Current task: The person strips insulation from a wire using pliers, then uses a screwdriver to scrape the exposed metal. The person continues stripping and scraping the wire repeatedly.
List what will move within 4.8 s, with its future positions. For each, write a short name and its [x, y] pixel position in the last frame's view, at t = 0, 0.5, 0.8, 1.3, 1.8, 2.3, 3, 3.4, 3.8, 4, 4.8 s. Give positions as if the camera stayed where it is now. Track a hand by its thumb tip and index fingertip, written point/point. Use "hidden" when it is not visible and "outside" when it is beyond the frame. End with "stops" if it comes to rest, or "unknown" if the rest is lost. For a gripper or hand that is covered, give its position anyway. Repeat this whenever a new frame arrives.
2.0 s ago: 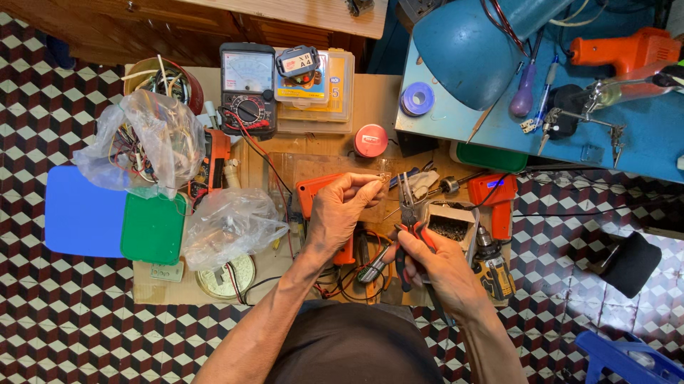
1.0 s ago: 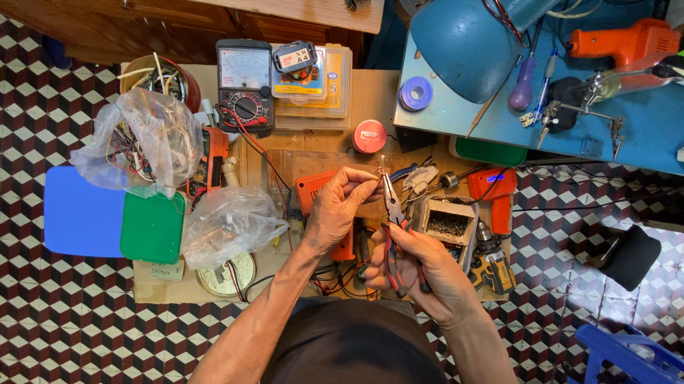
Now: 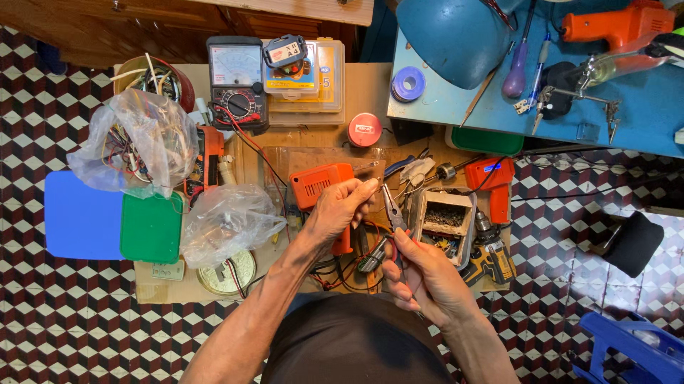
red and black needle-nose pliers: [397, 223] [396, 227] [395, 229] [400, 240] [408, 228] [418, 232] [428, 166] [418, 170] [416, 174] stops
short bent copper wire: [381, 181] [379, 187] [376, 188] [388, 199] [387, 186] [399, 188] [386, 178] stops
left hand: [372, 183]/[371, 203] [368, 186]/[369, 204] [368, 182]/[367, 196] [377, 194]/[381, 204] [376, 196]/[379, 182] [391, 197]/[389, 184] [375, 186]/[376, 176] [377, 185]/[378, 177] [379, 185]/[380, 181] stops
right hand: [406, 232]/[391, 254] [403, 235]/[386, 256] [397, 238]/[386, 255] [400, 254]/[388, 277] [413, 232]/[402, 255] [419, 246]/[386, 257] [404, 180]/[399, 181] [394, 186]/[390, 182] [394, 181]/[388, 182] stops

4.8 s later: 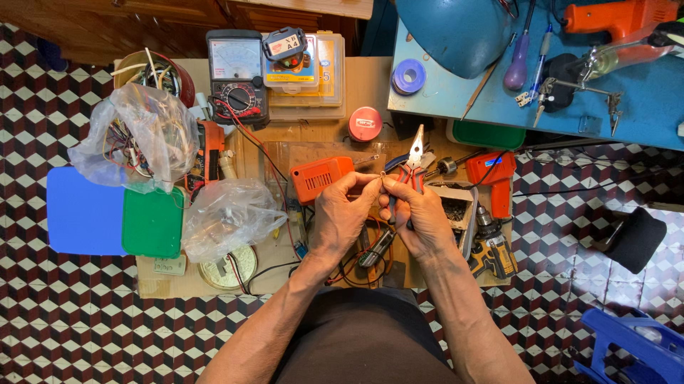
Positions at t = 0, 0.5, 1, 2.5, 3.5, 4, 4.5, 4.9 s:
red and black needle-nose pliers: [413, 172] [413, 171] [421, 180] [402, 224] [390, 233] [393, 236] [389, 241] [384, 295]
short bent copper wire: [383, 174] [383, 174] [383, 173] [379, 179] [364, 181] [366, 190] [374, 190] [364, 238]
left hand: [377, 184]/[378, 180] [378, 184]/[378, 180] [375, 182]/[380, 169] [373, 182]/[384, 173] [358, 167]/[377, 172] [365, 174]/[380, 180] [369, 182]/[384, 183] [360, 250]/[375, 241]
right hand: [392, 180]/[385, 182] [391, 180]/[386, 182] [406, 196]/[395, 202] [397, 236]/[385, 237] [389, 247]/[382, 266] [394, 246]/[388, 263] [389, 252]/[382, 273] [379, 303]/[381, 329]

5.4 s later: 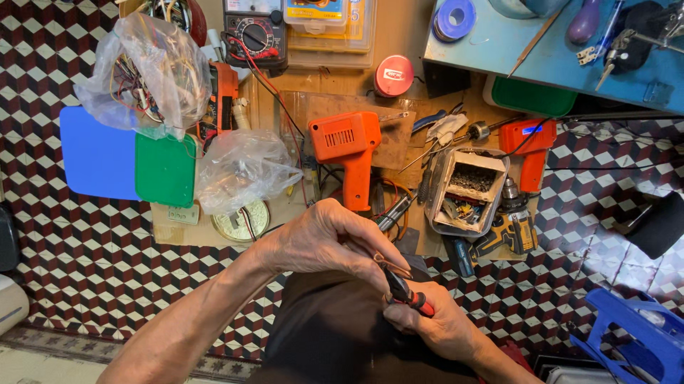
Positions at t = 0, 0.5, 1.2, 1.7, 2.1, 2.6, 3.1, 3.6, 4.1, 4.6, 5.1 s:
red and black needle-nose pliers: [406, 295] [425, 188] [431, 165] [432, 151] [440, 153] [427, 155] [429, 158] [429, 159] [435, 164] [421, 180] [393, 227]
short bent copper wire: [387, 263] [411, 144] [415, 118] [416, 108] [423, 108] [411, 111] [413, 116] [415, 115] [410, 128] [444, 107] [375, 114]
orange soldering gun with vent slots: [348, 142] [348, 142] [366, 129] [280, 178] [303, 143] [276, 149] stops
left hand: [373, 274]/[394, 260] [427, 209]/[413, 186] [380, 141]/[374, 86] [292, 181]/[264, 155] [308, 140]/[281, 113] [425, 148]/[412, 156] [429, 142]/[415, 159] [428, 140]/[417, 156] [402, 122]/[412, 130] [407, 109]/[432, 108] [369, 121]/[376, 110]
right hand: [387, 309]/[396, 321] [416, 195]/[425, 202] [417, 165]/[429, 173] [421, 158]/[431, 174] [429, 159]/[442, 164] [425, 165]/[437, 170] [425, 173]/[438, 176] [430, 175]/[442, 176] [416, 170]/[416, 187] [423, 189]/[393, 212] [391, 241]/[386, 238]

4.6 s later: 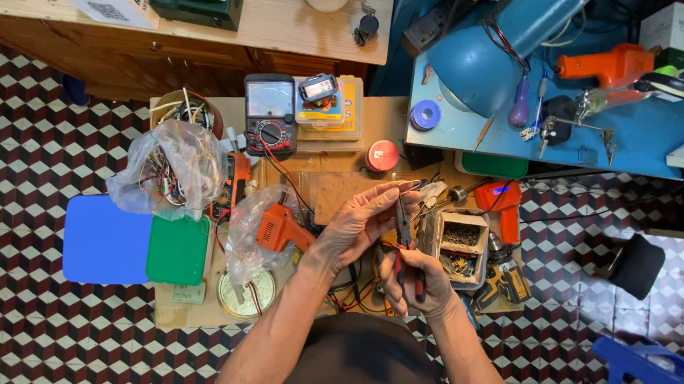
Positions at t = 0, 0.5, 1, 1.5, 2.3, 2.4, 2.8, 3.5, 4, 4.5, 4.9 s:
red and black needle-nose pliers: [405, 243] [397, 289] [418, 239] [421, 222] stops
short bent copper wire: [413, 187] [360, 195] [348, 231] [356, 231] [371, 218] [372, 216] [375, 209] [364, 190] [360, 190] [360, 190] [374, 191]
orange-handled wire cutters: [402, 276] [402, 276] [402, 276] [402, 276] [428, 270] [429, 275] [410, 262] [402, 227] [390, 221] [393, 222] [392, 227]
left hand: [386, 190]/[404, 187] [357, 200]/[360, 192] [342, 236]/[342, 233] [346, 238]/[350, 236] [356, 232]/[362, 225] [359, 230]/[363, 223] [361, 223]/[366, 214] [349, 201]/[357, 201] [346, 200]/[353, 199] [347, 199]/[354, 198] [357, 199]/[367, 201]
right hand: [408, 251]/[386, 272] [388, 303]/[382, 302] [408, 242]/[420, 236] [414, 274]/[419, 272] [440, 290]/[436, 276] [444, 292]/[437, 277] [436, 261]/[404, 262] [390, 243]/[396, 247] [404, 234]/[406, 239] [401, 237]/[409, 243] [388, 241]/[378, 225]

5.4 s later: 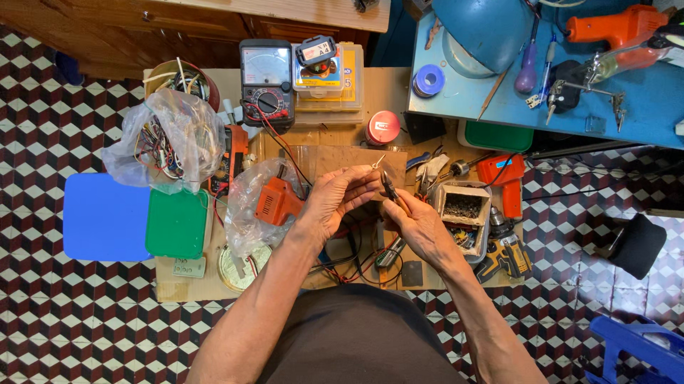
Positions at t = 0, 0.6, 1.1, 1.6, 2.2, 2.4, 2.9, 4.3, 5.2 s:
right hand: [388, 203]/[381, 196] [388, 204]/[380, 194] [391, 203]/[386, 193] [391, 204]/[385, 195] [392, 203]/[387, 193] [392, 203]/[389, 195] [392, 204]/[386, 197] [392, 203]/[386, 197] [390, 203]/[394, 209]

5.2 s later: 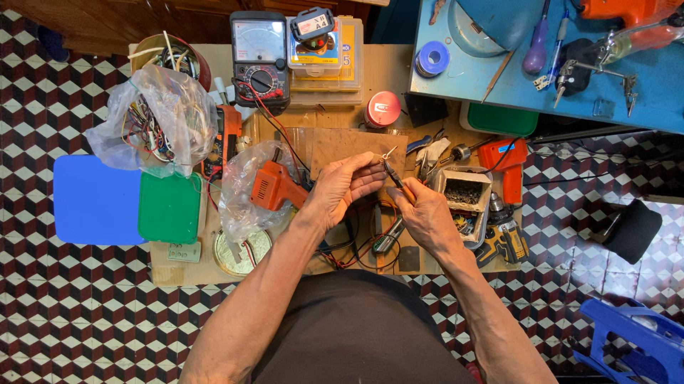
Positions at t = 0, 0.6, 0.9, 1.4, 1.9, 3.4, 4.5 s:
short bent copper wire: [388, 154] [377, 172] [368, 178] [361, 171] [359, 172] [365, 172] [379, 158]
orange-handled wire cutters: [399, 181] [384, 201] [373, 203] [366, 196] [364, 195] [380, 196] [406, 187]
left hand: [365, 155]/[375, 160] [363, 175]/[369, 179] [399, 220]/[391, 219] [389, 203]/[390, 212] [382, 203]/[373, 215] [373, 161]/[368, 164] [377, 145]/[376, 154]
right hand: [390, 192]/[394, 198] [370, 208]/[387, 224] [366, 213]/[369, 223] [365, 203]/[371, 216] [361, 201]/[367, 214] [376, 203]/[387, 205] [396, 193]/[394, 203]

